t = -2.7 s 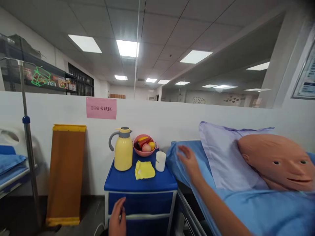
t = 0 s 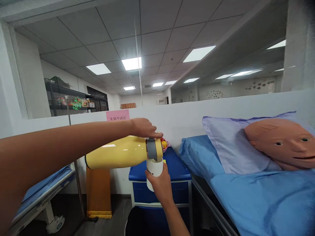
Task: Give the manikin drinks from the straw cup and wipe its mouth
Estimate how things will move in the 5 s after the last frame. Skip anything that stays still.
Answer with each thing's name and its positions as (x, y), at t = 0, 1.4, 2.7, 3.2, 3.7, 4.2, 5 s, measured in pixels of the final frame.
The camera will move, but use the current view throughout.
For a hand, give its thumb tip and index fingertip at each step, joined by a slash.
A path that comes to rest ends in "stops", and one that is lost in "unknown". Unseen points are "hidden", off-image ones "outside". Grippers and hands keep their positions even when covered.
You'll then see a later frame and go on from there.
yellow thermos jug with grey handle: (123, 152) (129, 153) (130, 151) (127, 150) stops
white cup with straw: (155, 173) (156, 180) (160, 178) stops
left hand: (148, 132)/(160, 136) (156, 142)/(167, 148) (159, 136)/(168, 143) (158, 135)/(167, 142) (158, 136)/(167, 143) (161, 138)/(170, 145) (160, 140)/(169, 148)
right hand: (147, 170)/(155, 164) (149, 174)/(158, 166) (153, 172)/(162, 165) (153, 171)/(163, 163) (153, 172)/(162, 162) stops

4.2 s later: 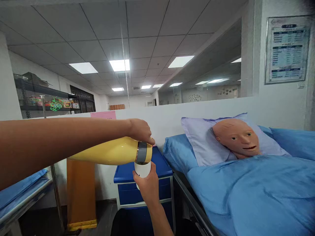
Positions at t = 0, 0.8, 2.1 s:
left hand: (142, 138)/(151, 144) (141, 139)/(149, 146) (136, 140)/(145, 147)

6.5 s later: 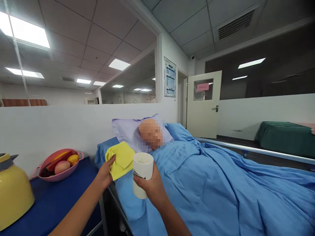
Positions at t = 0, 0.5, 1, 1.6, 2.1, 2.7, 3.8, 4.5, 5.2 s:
white cup with straw: (142, 175) (168, 158) (167, 155) (167, 156) (167, 155) (167, 155) (167, 154) (166, 156) (165, 158)
yellow cloth: (121, 159) (147, 156) (149, 160) stops
left hand: (117, 157)/(121, 154) (145, 153)/(145, 152) (146, 158)/(150, 154) (146, 159)/(146, 157) (149, 160)/(145, 157) stops
right hand: (134, 177)/(140, 162) (163, 156)/(167, 151) (163, 153)/(165, 151) (163, 155)/(165, 151) (162, 155)/(164, 150) (162, 155)/(163, 150) (166, 150)/(163, 148) (162, 154)/(161, 150) (161, 156)/(160, 153)

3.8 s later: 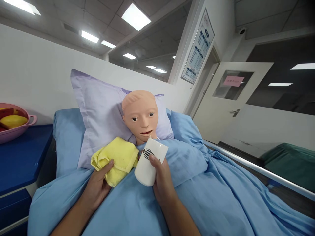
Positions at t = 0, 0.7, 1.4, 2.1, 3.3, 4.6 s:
white cup with straw: (151, 162) (146, 165) (143, 169) (143, 169) (145, 168) hidden
right hand: (149, 154)/(147, 147) (139, 160)/(143, 148) (135, 165)/(139, 154) (134, 166)/(138, 153) (139, 163)/(142, 151) unknown

